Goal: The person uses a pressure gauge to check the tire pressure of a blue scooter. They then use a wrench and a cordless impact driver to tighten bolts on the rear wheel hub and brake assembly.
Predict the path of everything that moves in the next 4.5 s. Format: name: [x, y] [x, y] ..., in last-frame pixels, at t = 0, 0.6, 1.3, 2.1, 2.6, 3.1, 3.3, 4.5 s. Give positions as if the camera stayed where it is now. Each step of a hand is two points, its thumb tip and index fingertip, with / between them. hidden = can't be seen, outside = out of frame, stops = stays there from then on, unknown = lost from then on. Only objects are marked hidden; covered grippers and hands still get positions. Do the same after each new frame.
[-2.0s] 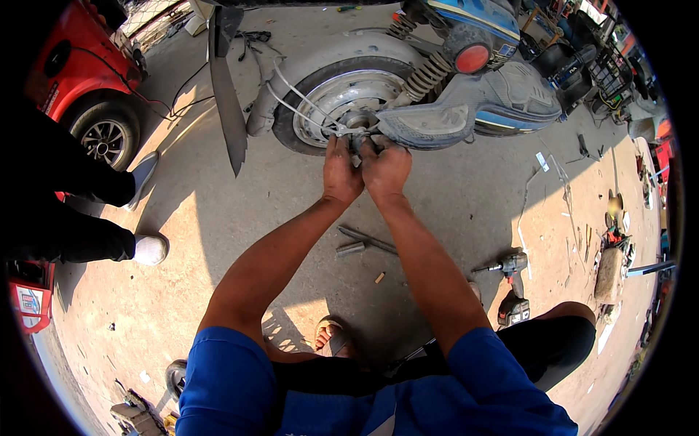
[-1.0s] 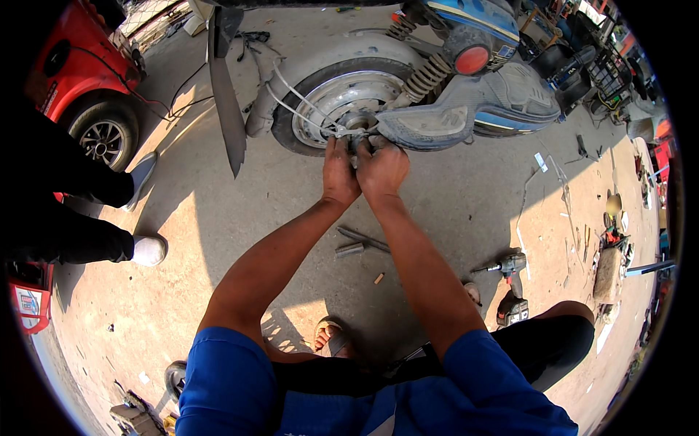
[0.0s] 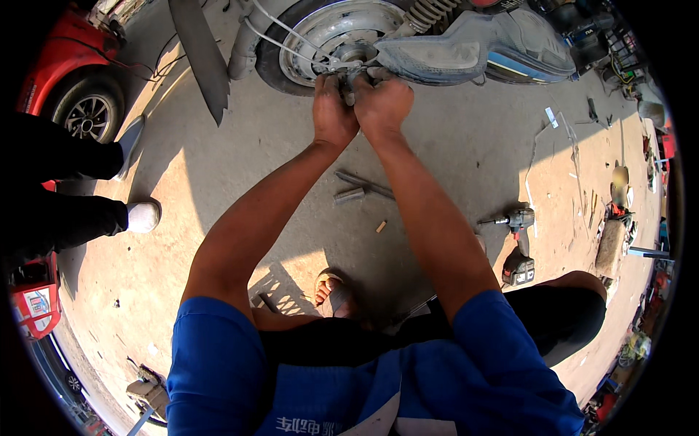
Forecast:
small metal bolt: hidden [395, 94] [390, 111] [384, 101] [382, 99] hidden hidden hidden
left hand: [358, 94]/[346, 84] [371, 102]/[349, 88] [378, 115]/[353, 87] [370, 101]/[344, 84] [371, 98]/[345, 78] [372, 99]/[349, 76] [371, 98]/[347, 75] [359, 98]/[347, 83]
right hand: [361, 77]/[368, 80] [382, 90]/[391, 92] [407, 94]/[398, 94] [395, 88]/[393, 91] [392, 89]/[389, 90] [388, 87]/[390, 88] [390, 85]/[385, 92] [364, 81]/[371, 76]

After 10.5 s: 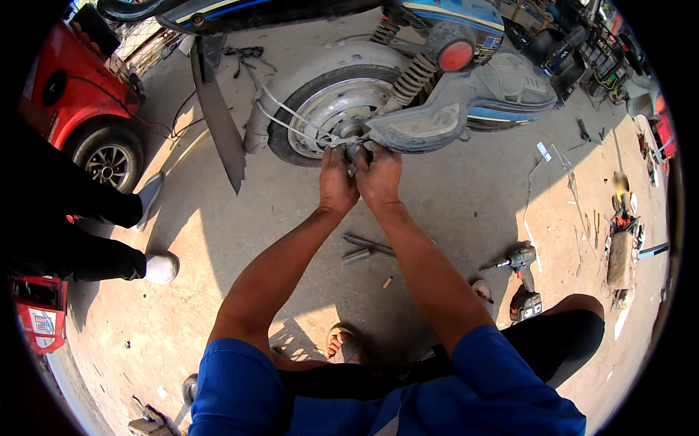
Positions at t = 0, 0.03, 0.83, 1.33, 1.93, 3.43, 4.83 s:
cordless impact driver: [525, 276] [525, 276] [525, 276] [525, 276] [525, 276] [525, 277] [418, 231]
left hand: [357, 167]/[347, 153] [357, 167]/[347, 153] [356, 166]/[347, 153] [358, 165]/[347, 156] [358, 166]/[347, 152] [362, 164]/[335, 147] [372, 167]/[346, 150]
right hand: [361, 150]/[368, 143] [360, 150]/[367, 143] [359, 151]/[367, 144] [360, 149]/[368, 142] [359, 149]/[367, 142] [519, 286]/[519, 279] [408, 232]/[412, 215]

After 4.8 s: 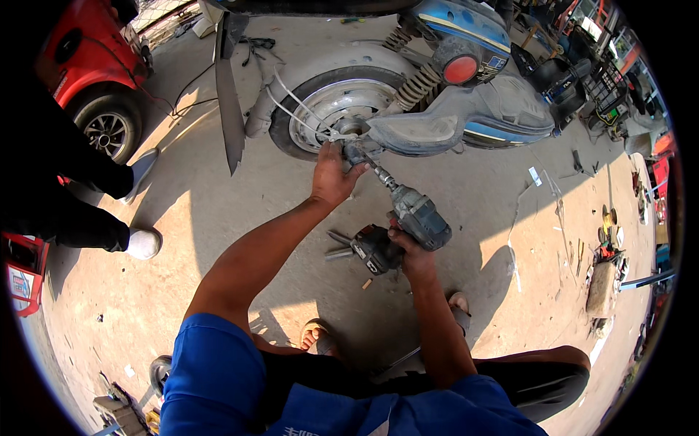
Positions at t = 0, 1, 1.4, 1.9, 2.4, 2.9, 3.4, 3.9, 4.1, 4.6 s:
cordless impact driver: [406, 227] [402, 225] [393, 228] [379, 227] stops
right hand: [394, 234]/[399, 218] [393, 229]/[398, 215] [374, 233]/[382, 219] [367, 227]/[372, 217] [365, 231]/[370, 224] [363, 230]/[367, 226] [363, 231]/[367, 226] [363, 228]/[368, 224] [364, 229]/[371, 220] [369, 228]/[374, 217]

